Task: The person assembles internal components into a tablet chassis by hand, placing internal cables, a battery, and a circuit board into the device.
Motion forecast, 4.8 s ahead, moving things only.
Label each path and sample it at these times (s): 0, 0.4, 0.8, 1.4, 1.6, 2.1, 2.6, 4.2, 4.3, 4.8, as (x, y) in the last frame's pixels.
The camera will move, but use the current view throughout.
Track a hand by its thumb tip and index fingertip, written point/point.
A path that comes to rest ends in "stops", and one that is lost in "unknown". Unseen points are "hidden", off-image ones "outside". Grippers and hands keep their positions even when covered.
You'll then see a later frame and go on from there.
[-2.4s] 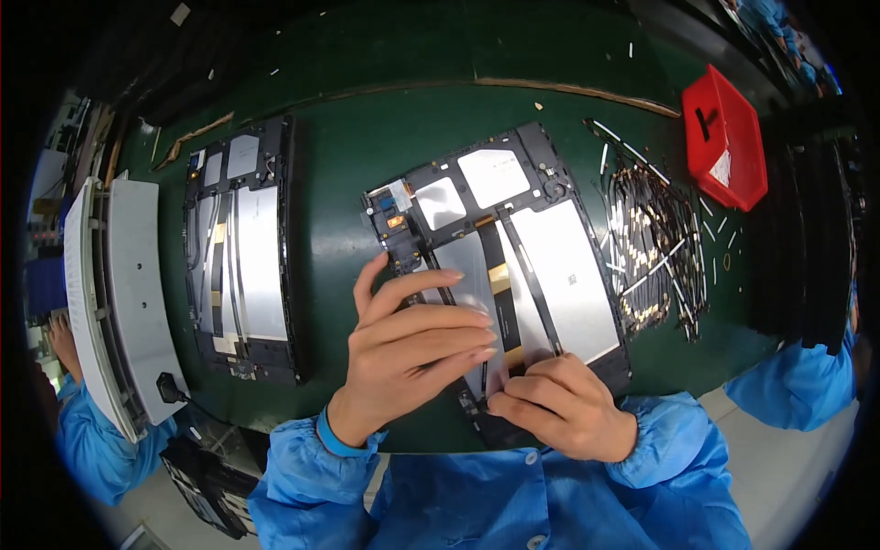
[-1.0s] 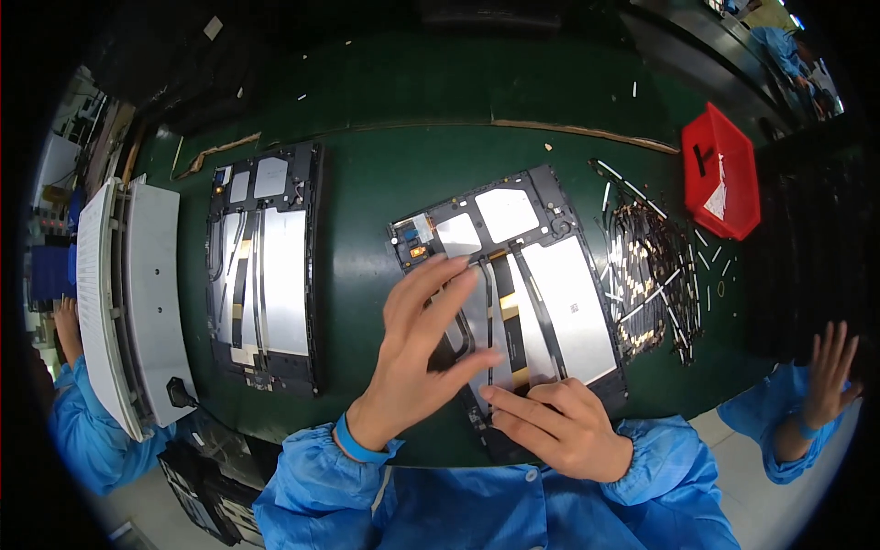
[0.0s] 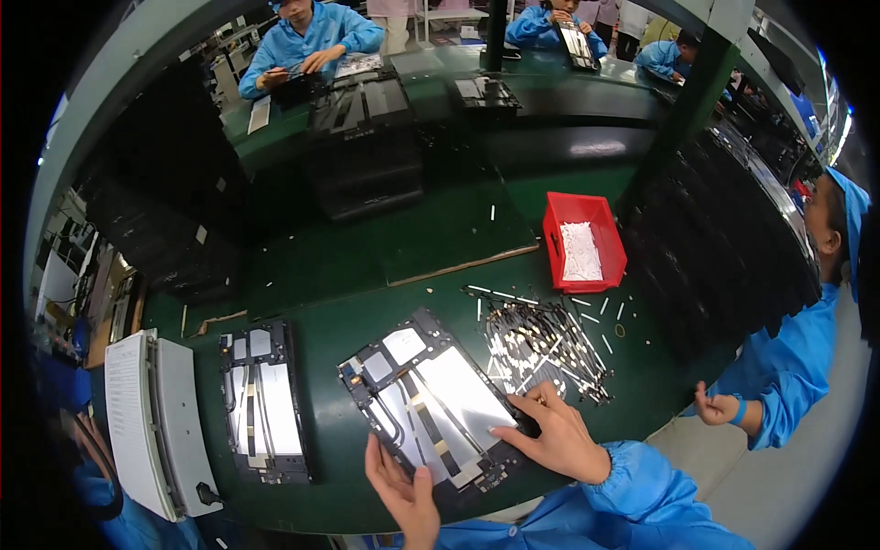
black tablet chassis with silver panels: (426, 406) (407, 369) (368, 81) (360, 90) (360, 90) (360, 90) (360, 90) hidden hidden hidden
black tablet chassis with silver panels: (261, 401) (261, 401) (261, 401) (261, 401) (261, 401) (271, 398) (261, 209) (389, 60) stops
thin black flex cable: (408, 419) (385, 392) (314, 82) (303, 93) (303, 93) hidden hidden hidden hidden hidden
left hand: (428, 468)/(370, 441) (381, 467)/(318, 423) (356, 409)/(339, 392) (348, 406)/(342, 393) (250, 451)/(235, 435) (256, 456)/(244, 443) (178, 293)/(182, 260) (748, 287)/(734, 220) (750, 263)/(697, 198) (784, 232)/(699, 223)
right hand: (502, 432)/(516, 400) (517, 410)/(510, 356) (439, 81)/(437, 73) (443, 83)/(450, 95) (396, 239)/(388, 253) (315, 440)/(322, 415) (634, 362)/(564, 356) unknown

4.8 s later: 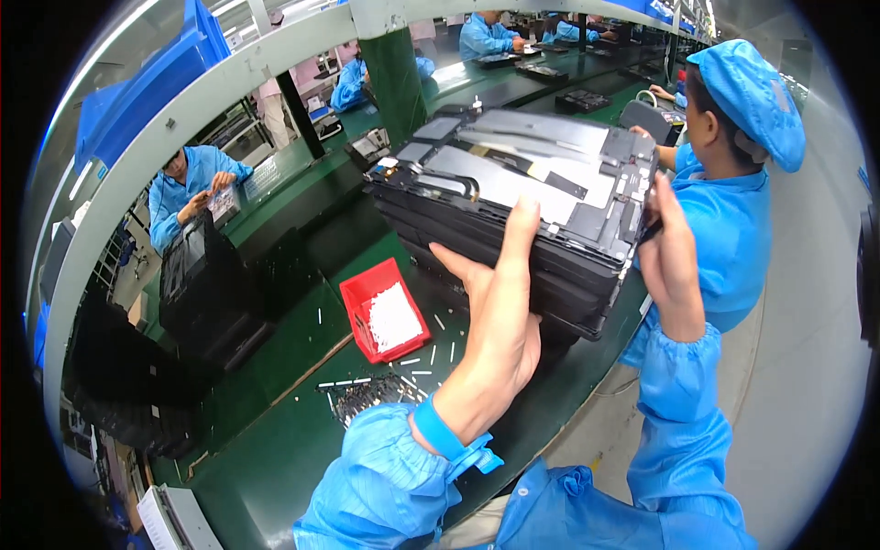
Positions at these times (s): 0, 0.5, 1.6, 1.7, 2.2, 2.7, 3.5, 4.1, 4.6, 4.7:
black tablet chassis with silver panels: (520, 168) (423, 368) (339, 500) (342, 500) (312, 491) stops
thin black flex cable: hidden hidden hidden hidden (416, 395) (337, 404) (344, 543) (340, 507) (323, 505) (322, 506)
left hand: (526, 210)/(459, 244) (327, 456)/(321, 434) outside/(324, 539) outside/(332, 538) outside/(280, 535) outside/(327, 528) outside/(332, 549) outside outside outside
right hand: (664, 176)/(637, 161) (625, 405)/(610, 344) (400, 441)/(416, 437) (403, 442)/(415, 437) (401, 427)/(409, 426) (352, 453)/(362, 452) (357, 544)/(351, 537) outside/(340, 544) outside outside

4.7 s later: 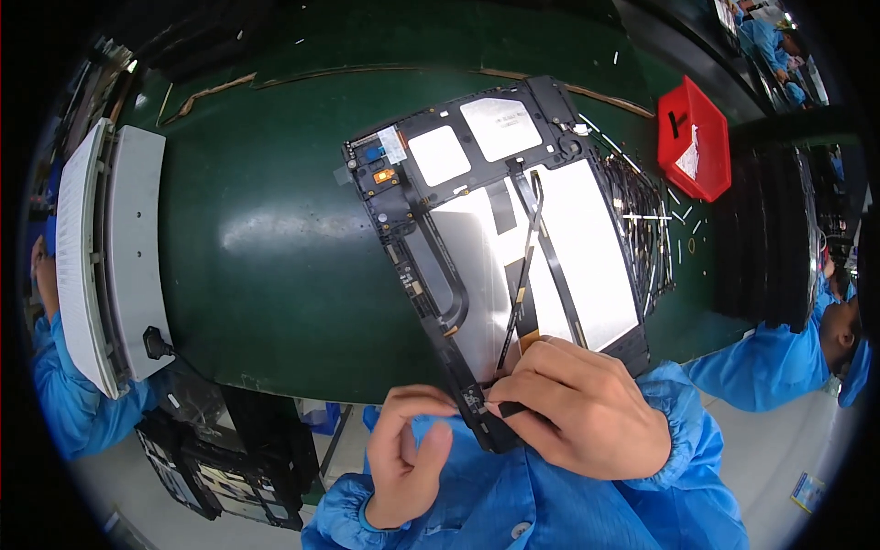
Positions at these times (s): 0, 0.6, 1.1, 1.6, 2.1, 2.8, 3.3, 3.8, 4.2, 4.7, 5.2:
thin black flex cable: (521, 291) (576, 285) (505, 373) (557, 306) (529, 303) (515, 296) (455, 297) (436, 445) (471, 439) (491, 417) (490, 397)
white backing strip: hidden hidden hidden hidden hidden hidden hidden hidden (474, 439) (473, 450) (723, 159)
left hand: (449, 426)/(453, 415) (461, 391)/(445, 383) (462, 430)/(448, 425) (482, 437)/(468, 433) (475, 401)/(440, 380) (459, 405)/(434, 382) (473, 403)/(447, 394) (447, 420)/(437, 404) (467, 451)/(462, 432) (478, 446)/(473, 425) (496, 422)/(479, 417)
right hand: (512, 415)/(507, 395) (548, 371)/(527, 343) (522, 451)/(520, 425) (505, 429)/(506, 411) (517, 409)/(519, 386) (509, 411)/(513, 394) (505, 409)/(499, 388) (482, 441)/(472, 418) (486, 433)/(491, 405) (508, 450)/(490, 438) (733, 161)/(731, 146)

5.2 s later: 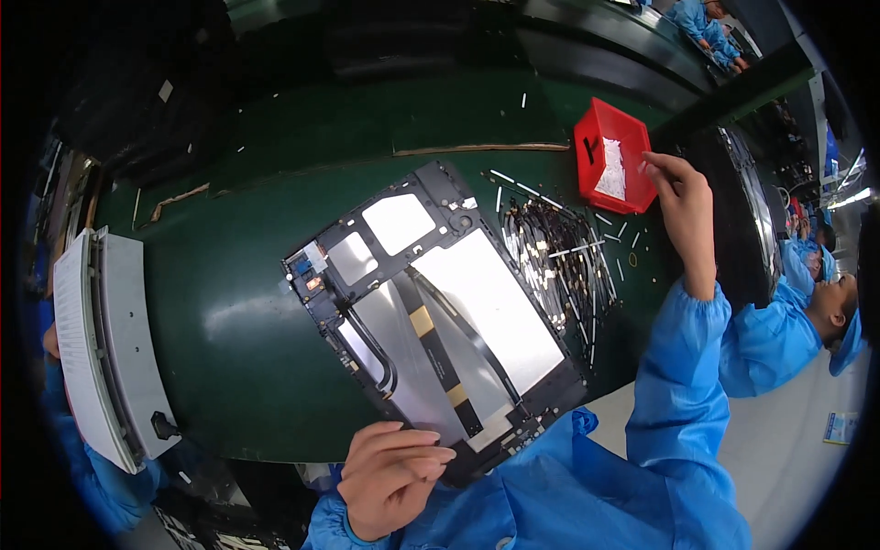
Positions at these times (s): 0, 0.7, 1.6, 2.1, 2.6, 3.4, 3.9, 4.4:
black tablet chassis with silver panels: (432, 319) (432, 319) (432, 319) (432, 319) (432, 319) (429, 193) outside hidden
thin black flex cable: (438, 440) (433, 416) (428, 379) (420, 341) (418, 360) (410, 281) hidden hidden
left hand: (446, 460)/(430, 457) (426, 424)/(419, 412) (421, 377)/(424, 368) (425, 434)/(401, 374) (403, 413)/(404, 323) (325, 452)/(303, 367) (288, 376)/(273, 335) (285, 367)/(283, 331)
right hand: (652, 167)/(649, 151) (479, 453)/(458, 433) (481, 454)/(455, 440) (473, 451)/(457, 439) (462, 508)/(443, 435) (633, 245)/(606, 162) outside (564, 190)/(565, 174)

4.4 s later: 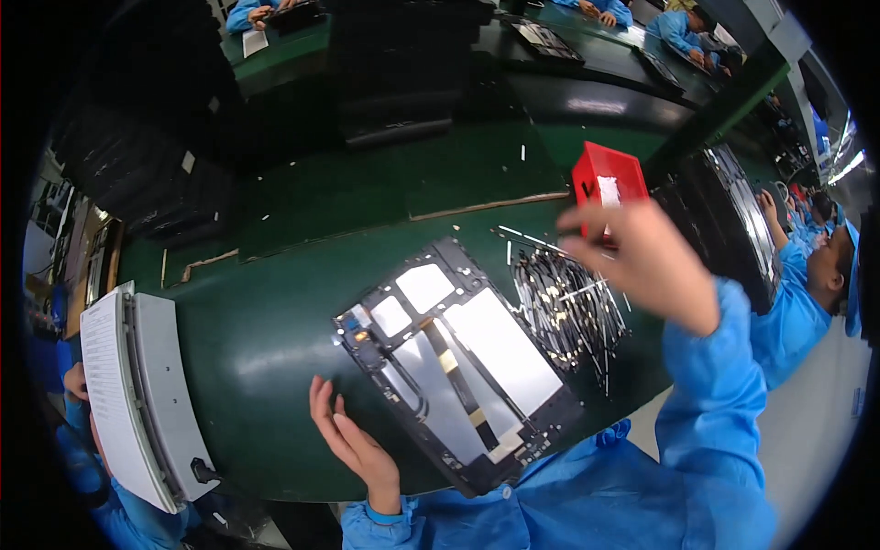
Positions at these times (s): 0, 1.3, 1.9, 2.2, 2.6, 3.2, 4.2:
thin black flex cable: hidden (561, 427) (499, 501) (550, 437) (501, 404) (499, 381) (460, 391)
left hand: (331, 416)/(327, 383) (484, 448)/(479, 451) (510, 503)/(493, 501) (489, 509)/(471, 487) (458, 517)/(458, 465) (470, 528)/(462, 469) (456, 466)/(441, 463)
right hand: (575, 247)/(575, 231) (617, 425)/(615, 419) (515, 505)/(505, 495) (507, 489)/(502, 479) (484, 450)/(487, 440) (485, 449)/(489, 437) (490, 459)/(484, 450)

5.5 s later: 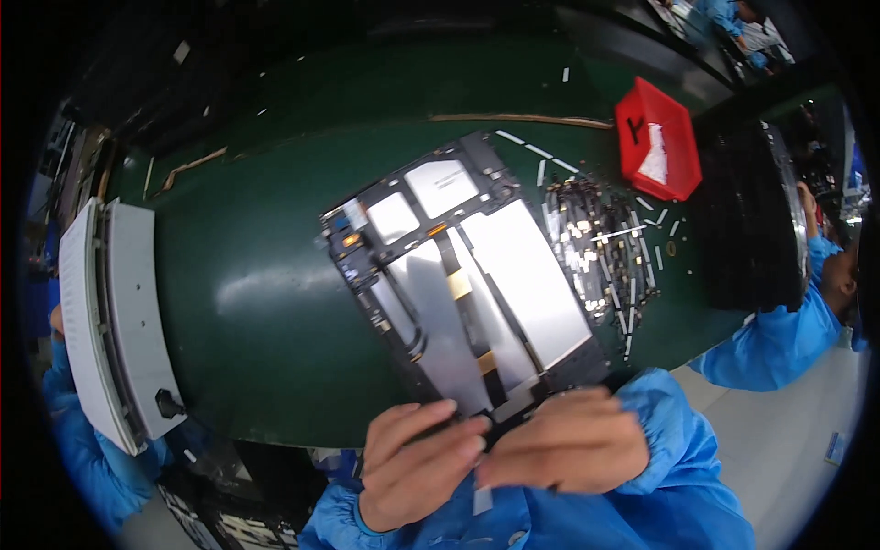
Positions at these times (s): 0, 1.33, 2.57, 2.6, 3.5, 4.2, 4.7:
black tablet chassis with silver panels: (461, 282) (461, 282) (461, 282) (461, 282) (461, 282) (465, 306) (476, 288)
thin black flex cable: hidden (438, 390) (444, 341) (443, 327) (438, 316) (446, 327) (454, 317)
left hand: (463, 441)/(459, 427) (435, 374)/(432, 360) (440, 341)/(435, 314) (440, 342)/(432, 307) (437, 342)/(434, 289) (407, 448)/(377, 349) (406, 438)/(378, 360)
right hand: (521, 467)/(496, 465) (495, 428)/(473, 409) (487, 426)/(473, 412) (486, 425)/(475, 412) (477, 481)/(464, 412) (572, 359)/(586, 285) (597, 363)/(586, 307)

